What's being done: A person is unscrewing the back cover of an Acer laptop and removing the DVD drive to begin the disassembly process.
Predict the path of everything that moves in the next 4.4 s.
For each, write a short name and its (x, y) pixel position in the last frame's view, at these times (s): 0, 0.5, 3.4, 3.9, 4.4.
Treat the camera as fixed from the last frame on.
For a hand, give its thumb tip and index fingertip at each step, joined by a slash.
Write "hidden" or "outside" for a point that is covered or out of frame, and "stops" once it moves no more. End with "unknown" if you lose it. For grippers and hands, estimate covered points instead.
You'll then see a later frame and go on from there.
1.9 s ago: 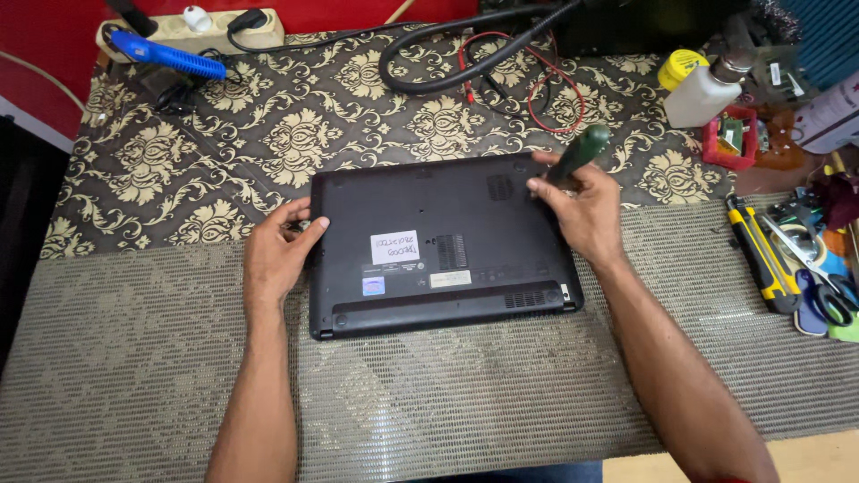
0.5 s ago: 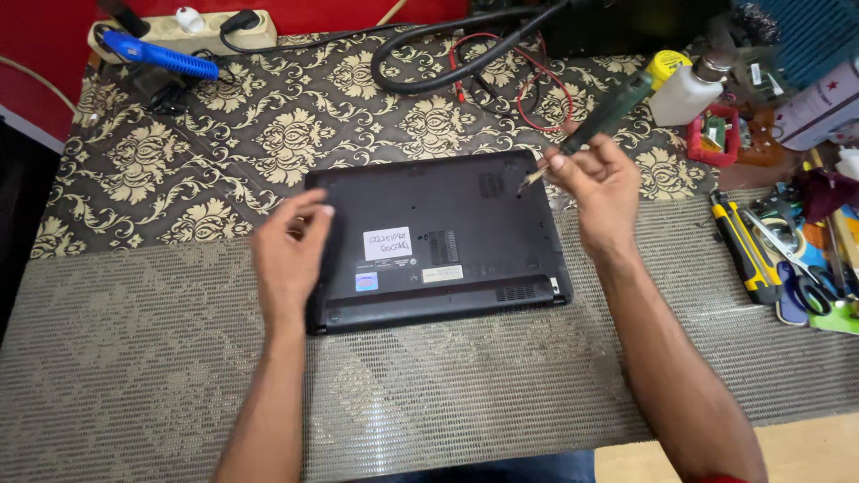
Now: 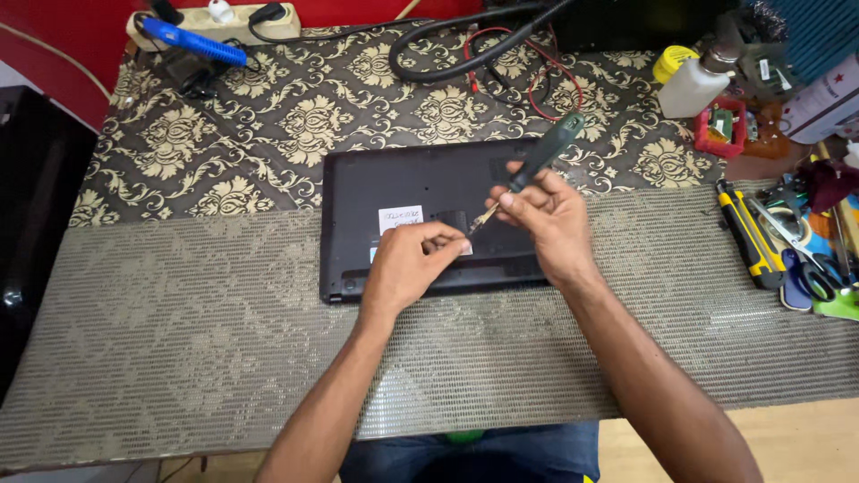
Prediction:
green-handled screwdriver: (533, 164) (506, 184) hidden hidden hidden
left hand: (464, 243)/(468, 238) (448, 253)/(448, 250) (320, 320)/(310, 294) (278, 264)/(270, 246) (305, 215)/(304, 203)
right hand: (503, 197)/(512, 165) (479, 217)/(487, 187) unknown

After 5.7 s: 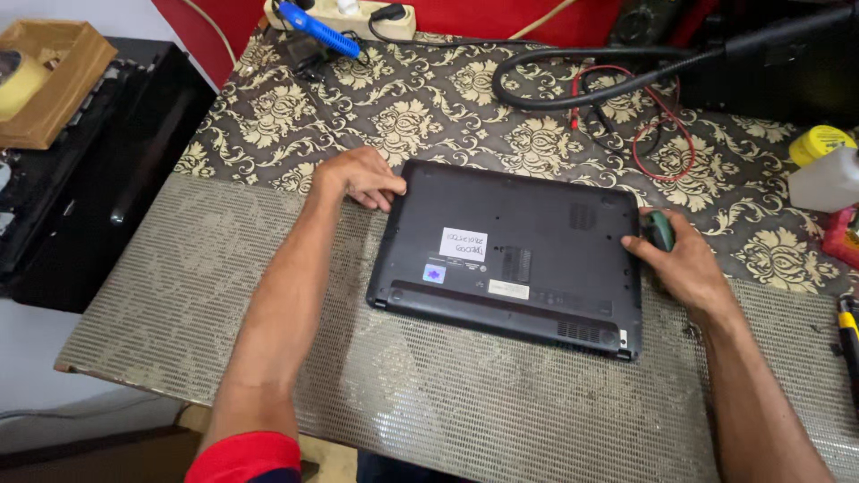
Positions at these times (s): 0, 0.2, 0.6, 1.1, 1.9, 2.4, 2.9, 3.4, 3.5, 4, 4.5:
green-handled screwdriver: (659, 231) (659, 231) (660, 228) (662, 232) (665, 232) (714, 252) (598, 239) (532, 288) (535, 285) (540, 275) (535, 291)
silver DVD drive with black bezel: hidden hidden hidden (379, 197) (374, 194) (309, 209) (295, 209) stops
left hand: (403, 193)/(399, 194) (405, 192)/(398, 193) (405, 192)/(395, 197) (358, 194)/(349, 194) (350, 245)/(381, 159) (303, 255)/(291, 171) (402, 228)/(402, 199) (393, 233)/(397, 205) stops
right hand: (627, 238)/(643, 217) (627, 238)/(640, 217) (626, 239)/(641, 217) (630, 240)/(643, 220) (627, 246)/(648, 219) (732, 223)/(709, 200) (605, 241)/(631, 202) (504, 313)/(524, 264) (540, 278)/(549, 264) (528, 283)/(522, 251) (500, 312)/(500, 287)

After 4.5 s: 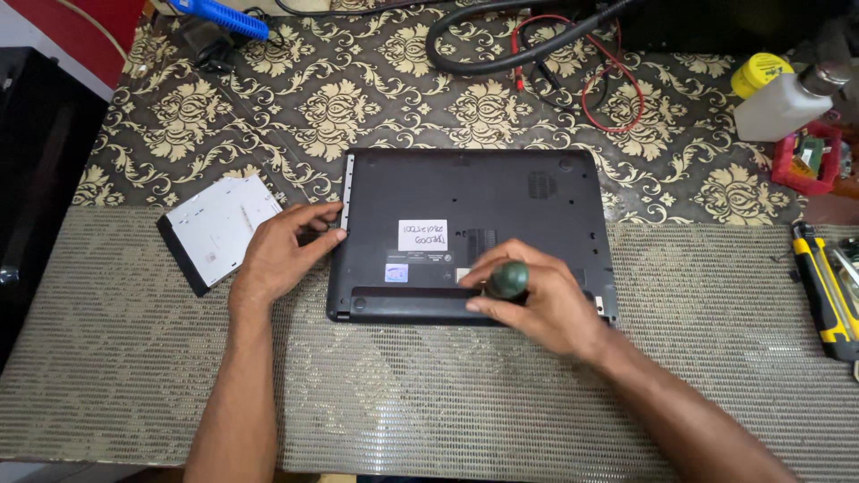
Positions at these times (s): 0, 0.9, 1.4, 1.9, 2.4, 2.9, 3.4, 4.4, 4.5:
green-handled screwdriver: (503, 282) (503, 284) (502, 274) (520, 272) (571, 217) (542, 226) (491, 277) (504, 269) (506, 279)
left hand: (341, 239)/(340, 207) (341, 241)/(340, 209) (342, 240)/(340, 209) (342, 238)/(341, 207) (361, 233)/(363, 206) (422, 288)/(428, 269) (392, 311)/(396, 256) stops
right hand: (470, 310)/(466, 283) (484, 300)/(477, 284) (489, 299)/(475, 270) (482, 303)/(478, 273) (527, 252)/(537, 206) (502, 274)/(505, 232) (475, 296)/(489, 270) (483, 303)/(474, 280) (479, 301)/(474, 284)

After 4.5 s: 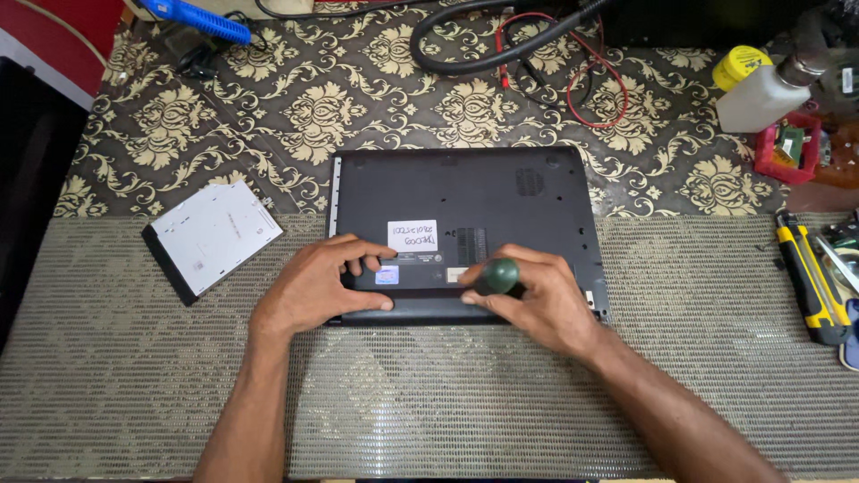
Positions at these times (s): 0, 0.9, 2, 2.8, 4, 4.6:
green-handled screwdriver: (495, 278) (494, 272) (493, 263) (539, 220) (550, 215) (684, 242)
left hand: (385, 314)/(389, 259) (386, 315)/(389, 258) (385, 314)/(389, 258) (392, 302)/(394, 261) (410, 274)/(404, 254) (334, 285)/(326, 223)
right hand: (470, 300)/(463, 284) (476, 298)/(461, 275) (481, 300)/(469, 281) (504, 267)/(507, 214) (513, 252)/(529, 195) (650, 261)/(733, 195)

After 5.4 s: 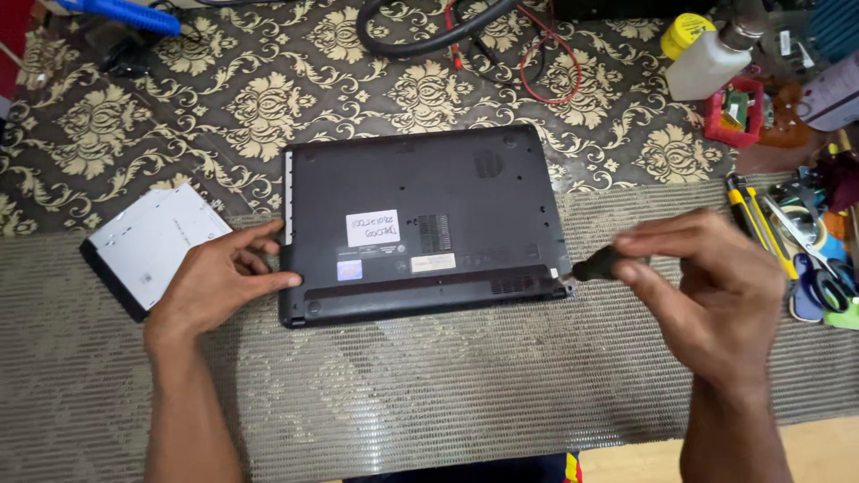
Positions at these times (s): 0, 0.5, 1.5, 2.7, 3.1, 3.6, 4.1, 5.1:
green-handled screwdriver: (600, 264) (619, 251) (610, 251) (626, 248) (626, 221) (520, 183) (439, 197) (280, 247)
left hand: (294, 281)/(279, 220) (292, 282)/(278, 221) (291, 286)/(277, 224) (296, 284)/(279, 221) (299, 269)/(286, 220) (430, 297)/(430, 277) (365, 268)/(364, 259) (275, 262)/(271, 227)
right hand: (612, 261)/(627, 250) (581, 271)/(618, 209) (569, 282)/(577, 249) (573, 278)/(582, 243) (584, 264)/(594, 220) (480, 238)/(488, 190) (408, 253)/(416, 194) (266, 283)/(296, 168)

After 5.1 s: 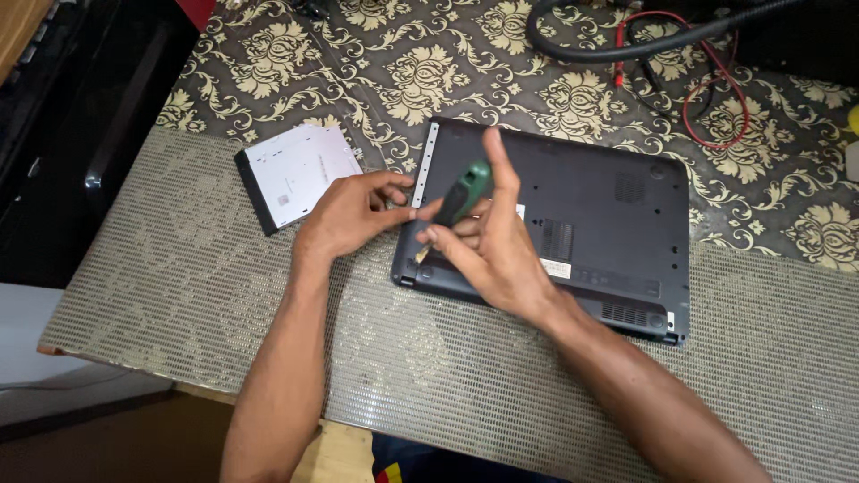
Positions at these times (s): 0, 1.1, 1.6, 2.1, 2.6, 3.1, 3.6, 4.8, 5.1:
green-handled screwdriver: (454, 205) (414, 246) (408, 251) (393, 248) (405, 234) (403, 243) (391, 263) (405, 225) (409, 206)
left hand: (412, 218)/(414, 186) (398, 198)/(413, 184) (419, 217)/(418, 183) (414, 216)/(413, 184) (421, 220)/(417, 184) (421, 219)/(418, 183) (418, 218)/(419, 184) (385, 255)/(395, 242) (387, 270)/(396, 253)
right hand: (429, 234)/(495, 137) (418, 251)/(379, 224) (398, 268)/(397, 239) (412, 270)/(398, 240) (417, 264)/(413, 246) (415, 268)/(408, 247) (416, 272)/(403, 251) (407, 275)/(408, 252) (414, 255)/(415, 223)

